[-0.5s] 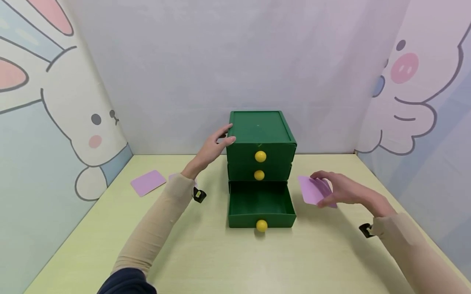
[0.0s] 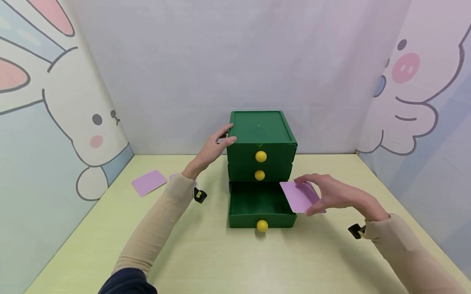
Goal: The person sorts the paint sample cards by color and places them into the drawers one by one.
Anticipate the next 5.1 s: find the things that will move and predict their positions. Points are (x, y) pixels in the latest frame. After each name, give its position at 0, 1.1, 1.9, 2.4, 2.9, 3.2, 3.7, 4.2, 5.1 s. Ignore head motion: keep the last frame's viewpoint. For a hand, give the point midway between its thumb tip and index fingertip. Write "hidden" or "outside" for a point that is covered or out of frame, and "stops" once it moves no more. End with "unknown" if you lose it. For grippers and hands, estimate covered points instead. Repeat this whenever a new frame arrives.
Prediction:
purple paint sample card: (302, 198) (269, 204) stops
purple paint sample card: (174, 177) (174, 177) (174, 177) (184, 181) (187, 183) (191, 185) (200, 191) (212, 195) (241, 196)
left hand: (233, 131) (234, 131) (197, 170) (185, 182) (188, 183) (192, 186) (203, 192) (215, 199) (244, 203)
right hand: (301, 201) (277, 194) (291, 129) stops

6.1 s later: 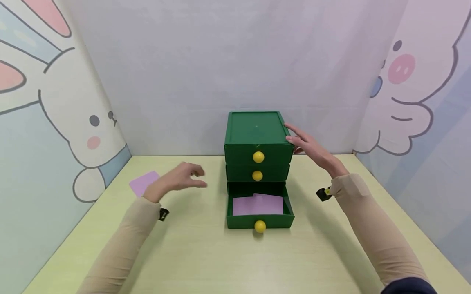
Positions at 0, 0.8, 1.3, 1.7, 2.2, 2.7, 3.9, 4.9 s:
purple paint sample card: (146, 184) (149, 182) (159, 184) (170, 183) (184, 187) (200, 191) (238, 199) (245, 204)
left hand: (204, 183) (148, 181) (160, 182) (172, 182) (190, 188) (205, 193) (243, 205) (258, 218)

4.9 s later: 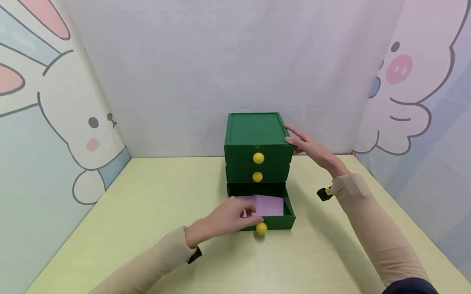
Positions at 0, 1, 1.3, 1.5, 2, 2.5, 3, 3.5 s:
green drawer with yellow knob: (261, 212) (261, 214) (260, 213) (260, 212) (259, 208) (259, 202) (258, 197) hidden
left hand: (259, 219) (269, 233) (267, 233) (266, 231) (265, 225) (264, 218) (263, 212) unknown

